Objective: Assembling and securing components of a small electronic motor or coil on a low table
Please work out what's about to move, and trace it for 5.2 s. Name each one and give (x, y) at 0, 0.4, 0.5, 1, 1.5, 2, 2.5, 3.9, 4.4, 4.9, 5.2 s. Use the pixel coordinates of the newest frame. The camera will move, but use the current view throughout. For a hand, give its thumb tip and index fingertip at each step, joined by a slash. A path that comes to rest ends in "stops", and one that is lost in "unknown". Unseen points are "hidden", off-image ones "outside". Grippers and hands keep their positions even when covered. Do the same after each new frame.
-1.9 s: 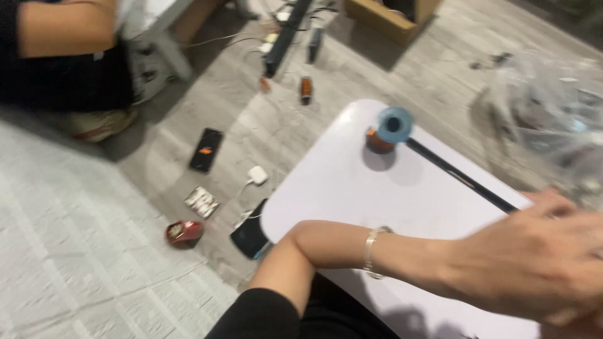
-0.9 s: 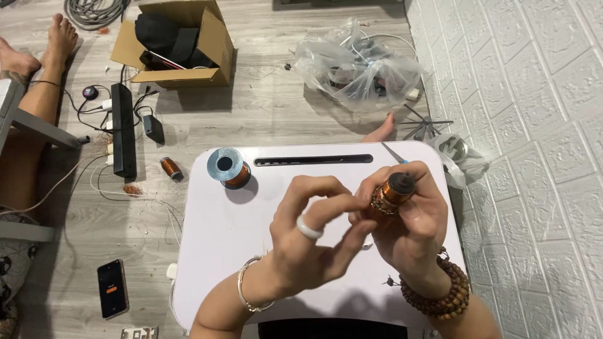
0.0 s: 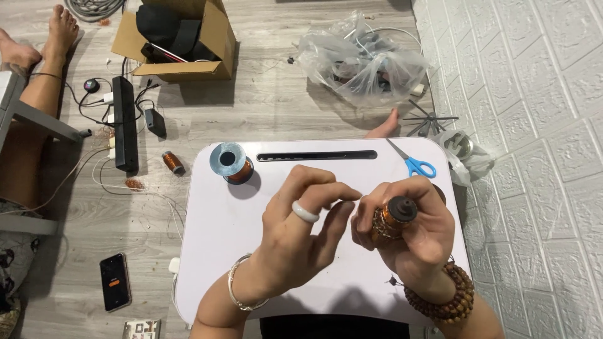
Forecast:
copper-wound motor armature: (392, 218) (386, 215) (386, 225) (379, 221) (339, 222) (366, 231) (376, 235) (374, 226) (377, 223) (378, 219) (378, 210)
left hand: (352, 210)/(352, 195) (392, 250)/(395, 193) (389, 257)/(397, 206) (371, 247)/(385, 219) (343, 245)/(349, 217) (359, 257)/(373, 223) (363, 256)/(384, 227) (365, 241)/(388, 212) (365, 241)/(387, 214) (372, 240)/(381, 211) (373, 231)/(383, 206)
right hand: (405, 214)/(390, 202) (397, 213)/(406, 180) (395, 220)/(405, 180) (397, 219)/(382, 167) (389, 235)/(400, 217) (381, 250)/(389, 252) (389, 250)/(403, 257) (400, 247)/(407, 238) (398, 244)/(409, 230) (394, 244)/(400, 223) (390, 234)/(399, 211)

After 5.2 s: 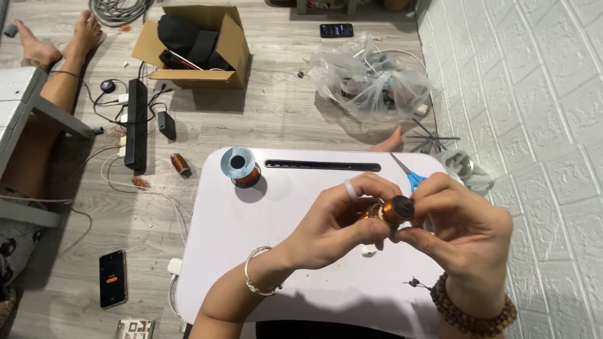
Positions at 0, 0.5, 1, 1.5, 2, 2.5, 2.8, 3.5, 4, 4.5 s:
copper-wound motor armature: (390, 212) (392, 204) (391, 214) (392, 213) (393, 213) (394, 209) (392, 208) (385, 200) (389, 214) (366, 206)
left hand: (385, 230)/(396, 207) (381, 219)/(397, 199) (377, 222)/(400, 208) (374, 221)/(400, 208) (378, 220)/(404, 209) (377, 218)/(404, 208) (374, 214)/(399, 206) (375, 209)/(389, 207) (378, 221)/(393, 220) (363, 216)/(376, 205)
right hand: (400, 236)/(410, 213) (401, 229)/(416, 204) (403, 238)/(417, 211) (407, 232)/(415, 210) (408, 231)/(416, 209) (403, 227)/(416, 207) (403, 228)/(415, 209) (393, 224)/(398, 225) (381, 238)/(395, 233) (398, 237)/(416, 219)

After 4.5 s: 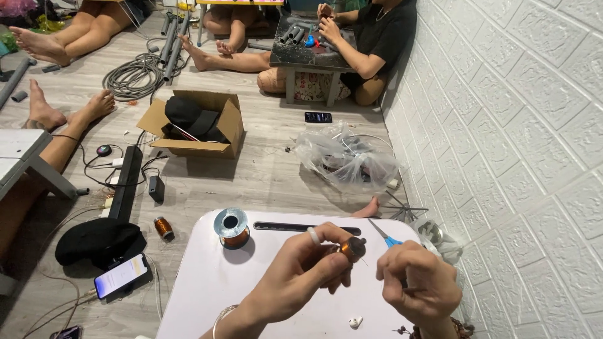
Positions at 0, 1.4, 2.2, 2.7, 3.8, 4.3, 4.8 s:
copper-wound motor armature: (348, 251) (364, 243) (365, 242) (347, 231) (356, 249) (350, 235) (358, 244)
left hand: (346, 259)/(356, 250) (353, 246)/(369, 244) (354, 249)/(365, 245) (341, 241)/(354, 235) (359, 257)/(361, 242) (352, 246)/(358, 233) (345, 244)/(365, 247)
right hand: (376, 282)/(390, 265) (371, 263)/(381, 260) (377, 263)/(381, 255) (371, 292)/(370, 279) (365, 266)/(378, 251) (360, 269)/(376, 268) (368, 272)/(379, 266)

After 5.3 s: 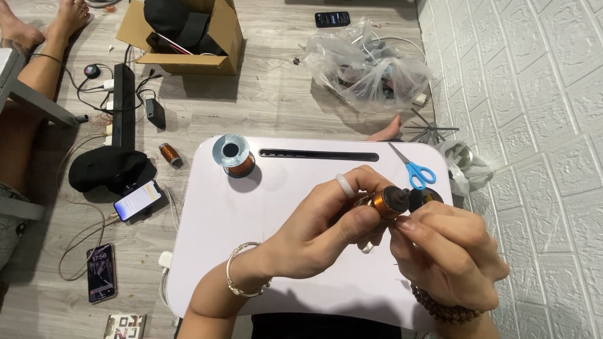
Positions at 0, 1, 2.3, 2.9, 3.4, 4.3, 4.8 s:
copper-wound motor armature: (384, 203) (377, 198) (387, 206) (388, 201) (396, 204) (375, 202) (348, 187)
left hand: (374, 213)/(392, 202) (364, 206)/(387, 194) (382, 224)/(386, 208) (382, 224)/(380, 191) (391, 223)/(386, 189) (370, 225)/(365, 192) (348, 198)/(351, 182)
right hand: (394, 234)/(408, 225) (402, 222)/(412, 223) (396, 224)/(414, 210) (393, 225)/(409, 200) (395, 220)/(410, 198) (398, 188)/(397, 175) (335, 142)/(353, 111)

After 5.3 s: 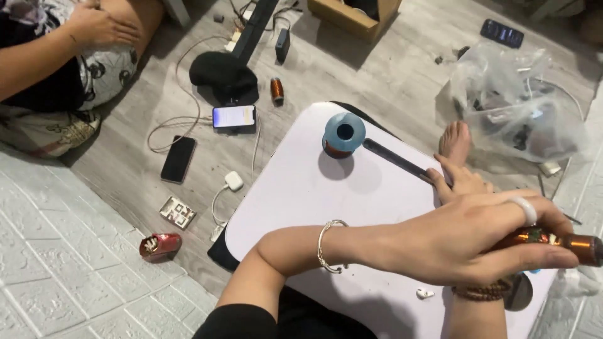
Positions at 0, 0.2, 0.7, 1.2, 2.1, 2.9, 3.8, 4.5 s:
copper-wound motor armature: (563, 247) (551, 242) (482, 180) (481, 172) (545, 237) (537, 258) (540, 264) (538, 278)
left hand: (549, 266)/(560, 242) (542, 260)/(554, 243) (474, 171)/(506, 164) (481, 164)/(495, 171) (536, 230)/(561, 244) (557, 280)/(567, 259) (550, 286)/(571, 266) (545, 305)/(556, 275)
right hand: (431, 177)/(437, 161) (431, 178)/(437, 163) (437, 189)/(440, 178) (433, 187)/(437, 175) (534, 275)/(574, 268) (536, 278)/(560, 278) (521, 295)/(565, 288) (527, 276)/(562, 283)

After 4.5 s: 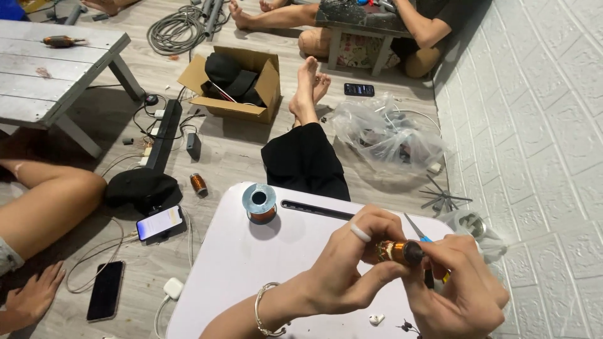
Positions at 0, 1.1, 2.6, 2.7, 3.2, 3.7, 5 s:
left hand: (402, 270)/(397, 244) (376, 238)/(402, 247) (383, 243)/(399, 249) (384, 244)/(398, 248) (380, 243)/(397, 250) (385, 254)/(398, 247) (377, 238)/(397, 247)
right hand: (395, 253)/(414, 248) (402, 278)/(409, 263) (402, 261)/(411, 257) (405, 258)/(413, 257) (407, 265)/(419, 247) (403, 267)/(415, 243) (399, 256)/(410, 256)

